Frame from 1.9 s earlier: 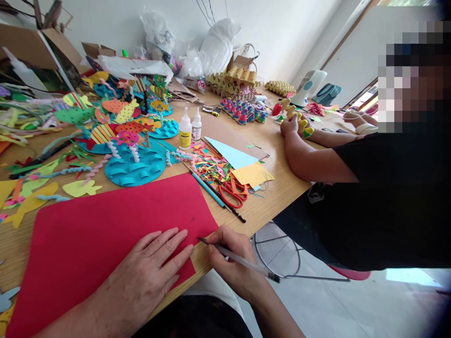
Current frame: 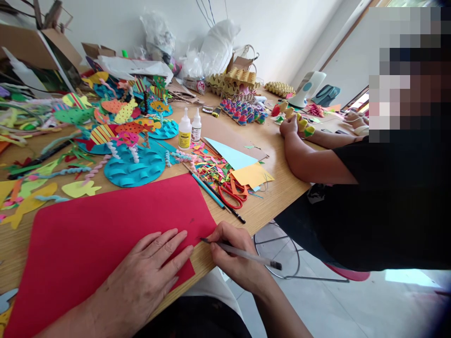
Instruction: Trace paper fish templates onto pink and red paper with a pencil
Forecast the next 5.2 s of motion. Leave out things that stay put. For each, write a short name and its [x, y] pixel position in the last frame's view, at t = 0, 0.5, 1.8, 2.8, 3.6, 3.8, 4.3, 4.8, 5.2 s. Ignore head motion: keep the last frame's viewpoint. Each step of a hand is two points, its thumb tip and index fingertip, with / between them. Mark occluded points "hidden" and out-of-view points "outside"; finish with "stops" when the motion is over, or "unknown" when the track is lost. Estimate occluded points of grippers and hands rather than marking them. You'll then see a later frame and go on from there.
translucent pen with black ends: [242, 253] [243, 253] [228, 251] [222, 248] [230, 251] [228, 248] [221, 247] [229, 251] [230, 250]
left hand: [175, 266]/[192, 250] [175, 269]/[194, 251] [163, 263]/[189, 249] [163, 261]/[184, 254] [161, 263]/[183, 252] [162, 262]/[183, 253] stops
right hand: [217, 246]/[215, 250] [217, 245]/[216, 250] [201, 240]/[196, 242] [197, 238]/[191, 239] [206, 247]/[203, 251] [202, 241]/[199, 245] [197, 238]/[191, 239] [205, 246]/[203, 249] [206, 245]/[203, 249]

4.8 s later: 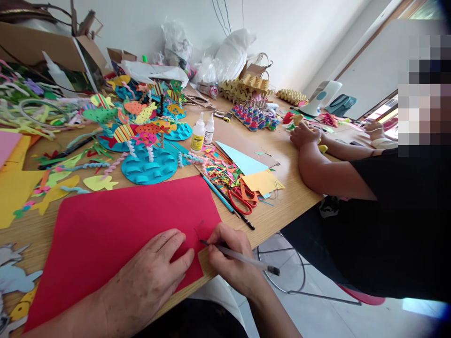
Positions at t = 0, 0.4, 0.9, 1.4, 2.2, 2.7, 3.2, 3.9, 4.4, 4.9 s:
right hand: [215, 249]/[213, 252] [215, 248]/[213, 251] [210, 240]/[203, 242] [213, 246]/[211, 249] [207, 240]/[201, 241] [210, 241]/[205, 244] [215, 248]/[213, 251] [210, 247]/[206, 251] stops

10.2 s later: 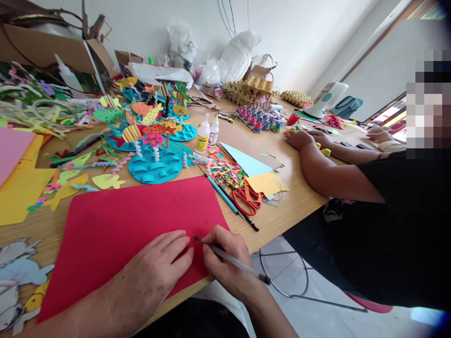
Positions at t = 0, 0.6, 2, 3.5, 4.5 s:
translucent pen with black ends: [233, 260] [232, 260] [229, 219] [227, 226] [226, 225]
left hand: [170, 258]/[193, 251] [171, 257]/[194, 251] [170, 243]/[190, 247] [167, 238]/[185, 236] [169, 237]/[185, 237]
right hand: [208, 247]/[204, 250] [209, 248]/[204, 250] [207, 215]/[205, 218] [208, 221]/[202, 222] [206, 219]/[200, 218]

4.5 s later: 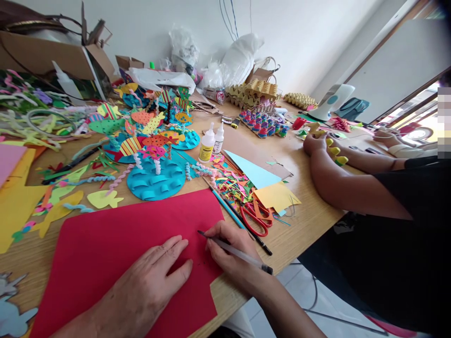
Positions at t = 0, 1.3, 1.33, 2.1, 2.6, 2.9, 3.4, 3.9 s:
right hand: [213, 243]/[205, 243] [211, 244]/[204, 243] [211, 243]/[204, 243] [213, 244]/[208, 247] [215, 246]/[211, 249] [220, 251]/[215, 254] [216, 246]/[211, 250] [213, 249]/[207, 253]

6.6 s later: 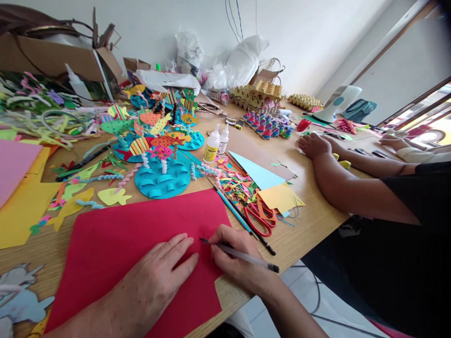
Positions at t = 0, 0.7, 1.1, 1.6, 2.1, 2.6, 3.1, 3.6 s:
translucent pen with black ends: [240, 254] [239, 254] [240, 253] [240, 253] [246, 252] [266, 259] [263, 273] [258, 256]
large red paper sheet: [139, 266] [139, 266] [139, 266] [139, 266] [139, 266] [139, 266] [143, 275] [137, 296]
left hand: [176, 263]/[197, 256] [175, 263]/[197, 256] [175, 264]/[197, 257] [175, 264]/[197, 257] [173, 263]/[197, 257] [157, 227]/[172, 213] [150, 217]/[162, 208] [168, 245]/[186, 246]
right hand: [216, 246]/[212, 250] [217, 247]/[212, 250] [217, 246]/[212, 249] [217, 246]/[212, 249] [219, 244]/[215, 246] [238, 237]/[231, 236] [235, 249]/[230, 251] [231, 239]/[226, 240]

